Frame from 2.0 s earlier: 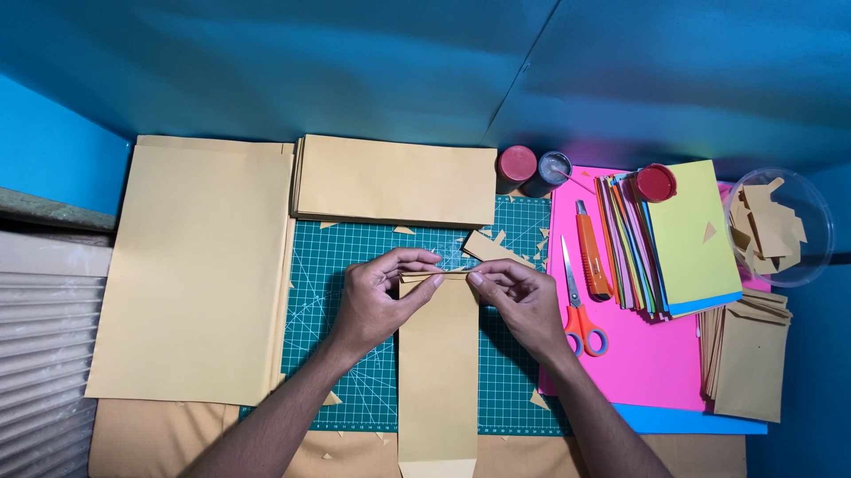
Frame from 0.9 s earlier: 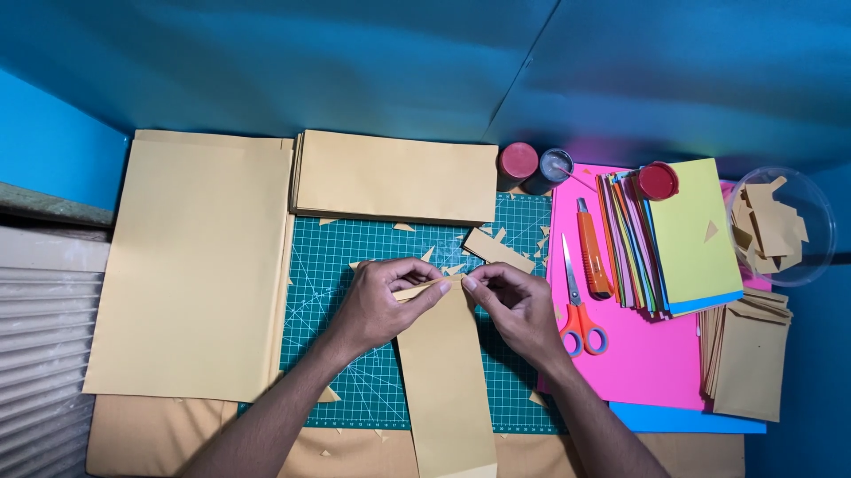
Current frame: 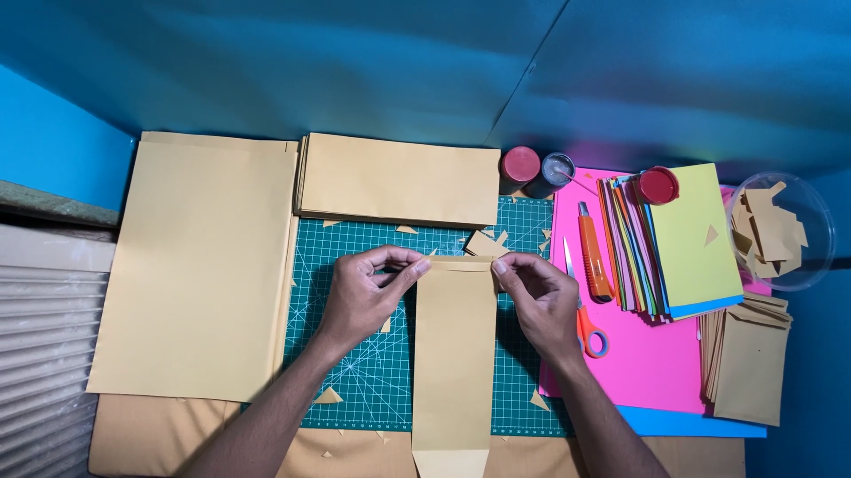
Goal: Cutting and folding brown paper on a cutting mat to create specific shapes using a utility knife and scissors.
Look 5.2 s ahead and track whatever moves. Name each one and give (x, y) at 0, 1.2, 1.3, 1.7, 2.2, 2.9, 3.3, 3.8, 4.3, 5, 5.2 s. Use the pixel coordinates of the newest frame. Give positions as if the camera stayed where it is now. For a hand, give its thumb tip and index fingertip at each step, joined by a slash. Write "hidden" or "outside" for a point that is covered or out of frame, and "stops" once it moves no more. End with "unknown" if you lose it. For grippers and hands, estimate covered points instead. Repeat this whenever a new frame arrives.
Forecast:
long brown paper envelope: (453, 365) (436, 380) (435, 380) (432, 381) (434, 382) (431, 382) (442, 387) (451, 376) (452, 369) (443, 374) (456, 365)
left hand: (422, 265)/(424, 259) (440, 283)/(440, 280) (439, 283)/(440, 282) (440, 283)/(438, 279) (442, 288)/(442, 285) (442, 286)/(443, 283) (446, 296)/(449, 290) (436, 283)/(439, 280) (419, 271)/(423, 265) (430, 285)/(434, 278) (413, 268)/(418, 260)
right hand: (498, 267)/(493, 262) (463, 290)/(466, 263) (463, 290)/(463, 264) (459, 299)/(461, 285) (470, 287)/(460, 284) (471, 292)/(464, 284) (459, 300)/(454, 294) (484, 282)/(476, 278) (497, 272)/(490, 266) (479, 278)/(474, 274) (500, 267)/(494, 262)

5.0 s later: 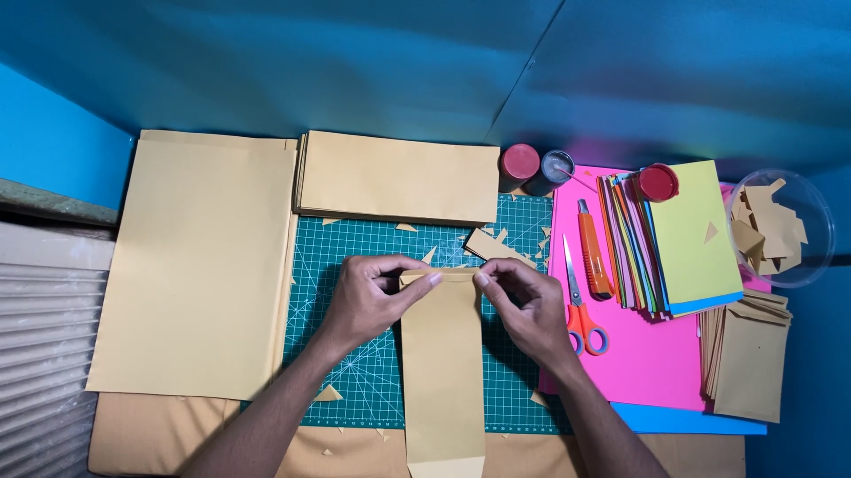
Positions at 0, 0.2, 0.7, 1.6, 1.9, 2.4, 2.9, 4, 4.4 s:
long brown paper envelope: (443, 372) (456, 363) (416, 359) (393, 377) (382, 377) (374, 376) (369, 375) (356, 375) (360, 374)
orange utility knife: (592, 251) (592, 251) (592, 251) (512, 286) (476, 284) (495, 276) (505, 278) (470, 311) (475, 311)
left hand: (430, 283)/(434, 276) (413, 267)/(417, 259) (417, 278)/(394, 229) (416, 313)/(420, 275) (404, 316)/(422, 267) (406, 310)/(423, 276) (401, 291)/(419, 273) (392, 293)/(421, 276) (391, 310)/(428, 289)
right hand: (479, 276)/(473, 272) (499, 265)/(494, 261) (561, 242)/(564, 237) (529, 287)/(497, 265) (488, 312)/(473, 270) (510, 299)/(496, 303) (518, 319)/(513, 276) (497, 334)/(493, 299) (515, 336)/(493, 301)

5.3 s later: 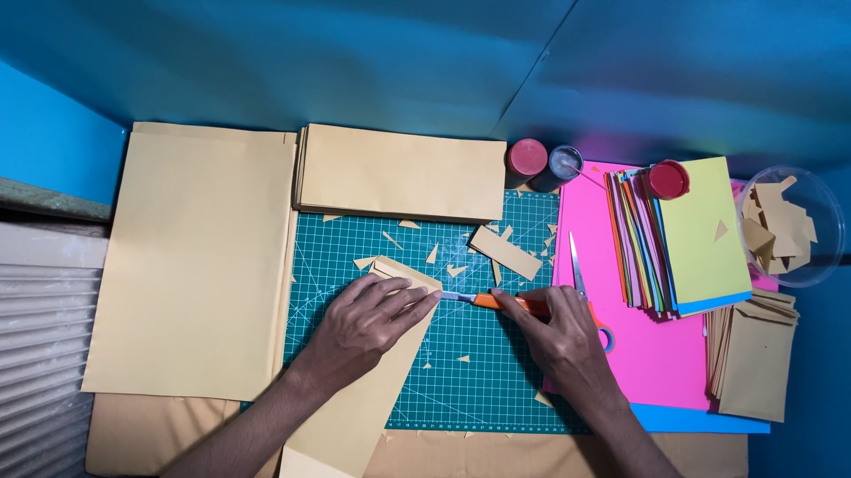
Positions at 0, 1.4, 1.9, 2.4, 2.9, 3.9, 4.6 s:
orange utility knife: (488, 301) (481, 290) (478, 288) (475, 284) (471, 278) (464, 273) (447, 268)
left hand: (400, 312)/(435, 293) (409, 313)/(432, 305) (406, 314)/(432, 304) (404, 315)/(432, 305) (402, 316)/(430, 304) (413, 316)/(419, 285) (410, 315)/(417, 286)
right hand: (522, 318)/(499, 287) (515, 294)/(485, 281) (514, 291)/(484, 277) (512, 287)/(482, 274) (510, 279)/(478, 267) (499, 284)/(471, 258) (483, 275)/(457, 254)

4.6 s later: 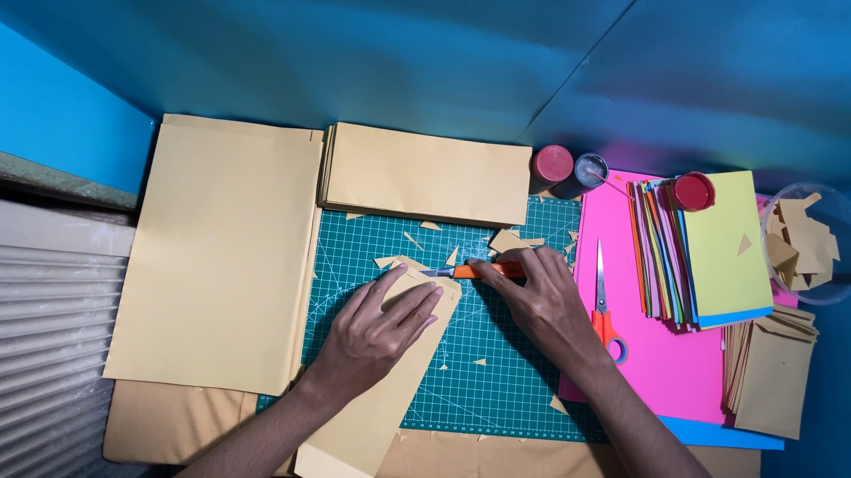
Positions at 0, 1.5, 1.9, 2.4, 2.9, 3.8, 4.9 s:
long brown paper envelope: (382, 376) (380, 376) (379, 375) (381, 373) (379, 371) (431, 366) (488, 299)
orange utility knife: (469, 271) (450, 257) (472, 260) (572, 278) (625, 267) (620, 282) (620, 282)
thin brown paper strip: hidden (449, 291) (449, 291) (449, 291) (449, 291) (473, 278) hidden
left hand: (430, 316)/(439, 287) (433, 317)/(424, 281) (428, 317)/(437, 290) (425, 315)/(391, 265) (432, 315)/(404, 265) (436, 261)/(438, 243) (382, 387)/(387, 288)
right hand: (503, 280)/(479, 258) (479, 273)/(457, 243) (499, 278)/(485, 249) (579, 304)/(572, 282) (621, 300)/(634, 256) (498, 298)/(499, 274) (572, 259)/(580, 237)

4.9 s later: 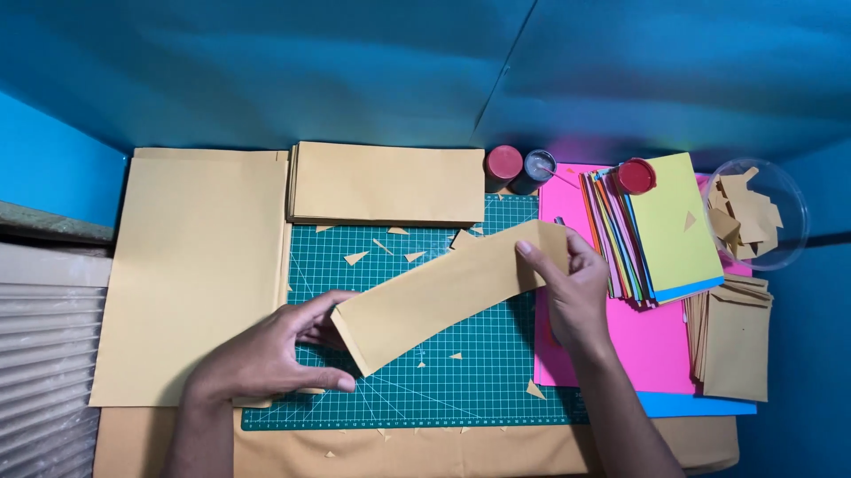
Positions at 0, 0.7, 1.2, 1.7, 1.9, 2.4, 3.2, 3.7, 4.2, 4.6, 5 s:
long brown paper envelope: (449, 292) (444, 315) (439, 331) (437, 339) (438, 345) (440, 346) (447, 345) (448, 341) (454, 340) (462, 346) (446, 350)
left hand: (352, 385)/(356, 293) (425, 288)/(421, 259) (429, 256)/(413, 228) (428, 252)/(418, 230) (416, 243)/(417, 244) (420, 245)/(416, 239) (413, 251)/(413, 240) (433, 263)/(430, 243) (425, 256)/(427, 250) (432, 270)/(409, 226) (430, 270)/(414, 230)
right hand: (524, 247)/(533, 226) (468, 247)/(475, 225) (460, 255)/(460, 238) (455, 262)/(454, 247) (455, 266)/(456, 253) (454, 267)/(456, 245) (449, 270)/(454, 244) (456, 264)/(461, 237) (465, 259)/(462, 247) (466, 250)/(463, 246) (462, 257)/(459, 253)

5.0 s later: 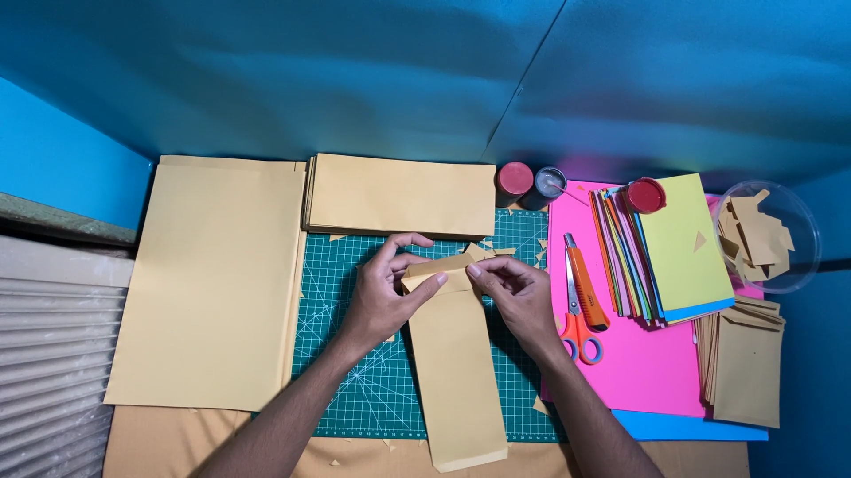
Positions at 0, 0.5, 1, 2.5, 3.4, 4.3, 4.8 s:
long brown paper envelope: (455, 362) (455, 369) (456, 372) (466, 347) stops
left hand: (442, 282)/(428, 242) (442, 284)/(436, 254) (449, 287)/(446, 252) (428, 274)/(428, 250) (421, 263)/(422, 249) (422, 268)/(426, 263) (422, 270)/(427, 272)
right hand: (474, 271)/(471, 267) (466, 277)/(461, 277) (461, 282)/(454, 283) (501, 257)/(494, 258) (496, 259)/(490, 260) (496, 259)/(490, 259) (508, 258)/(489, 258)

